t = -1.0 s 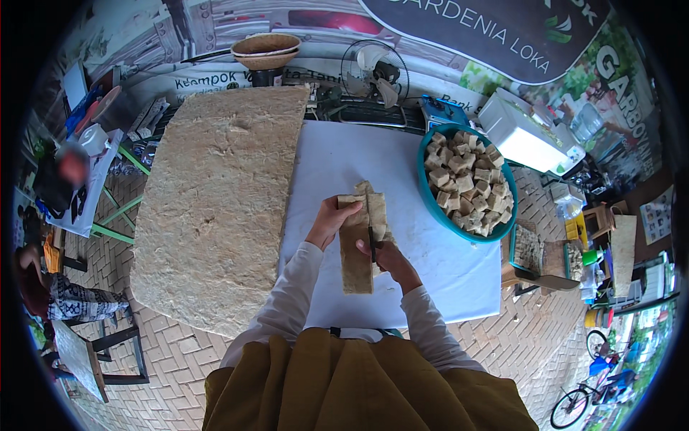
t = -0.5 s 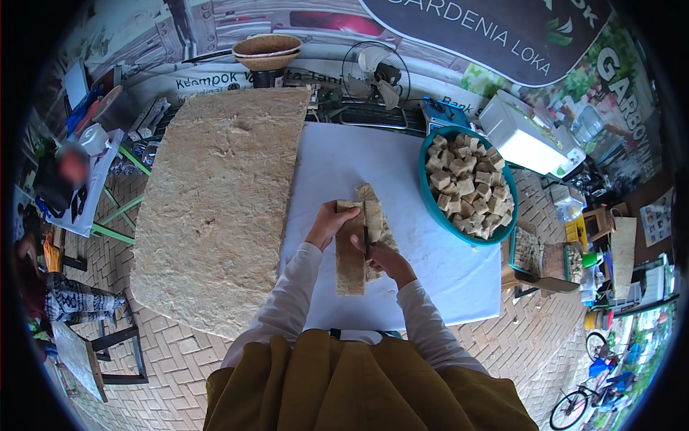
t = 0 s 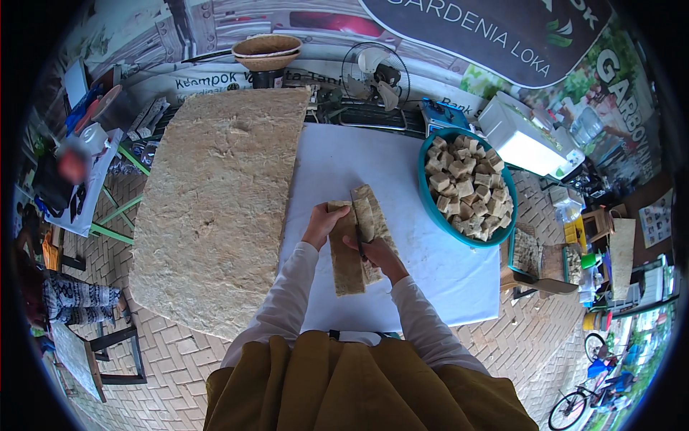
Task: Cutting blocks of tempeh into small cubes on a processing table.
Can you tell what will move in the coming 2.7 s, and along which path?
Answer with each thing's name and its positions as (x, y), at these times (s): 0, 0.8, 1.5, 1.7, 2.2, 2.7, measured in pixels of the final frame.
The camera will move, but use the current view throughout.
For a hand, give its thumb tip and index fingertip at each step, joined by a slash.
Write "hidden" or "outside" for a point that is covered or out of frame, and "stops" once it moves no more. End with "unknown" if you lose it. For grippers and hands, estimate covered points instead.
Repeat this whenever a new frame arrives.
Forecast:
dark-handled knife: (358, 233) (350, 231) (366, 248) (375, 269) (367, 278) (365, 275)
left hand: (348, 208)/(347, 206) (336, 209)/(333, 209) (326, 232)/(302, 222) (328, 259)/(311, 251) (343, 278)/(327, 266) (344, 271)/(330, 258)
right hand: (344, 239)/(363, 255) (338, 244)/(363, 256) (365, 261)/(379, 271) (367, 277)/(376, 288) (363, 291)/(375, 304) (362, 286)/(372, 301)

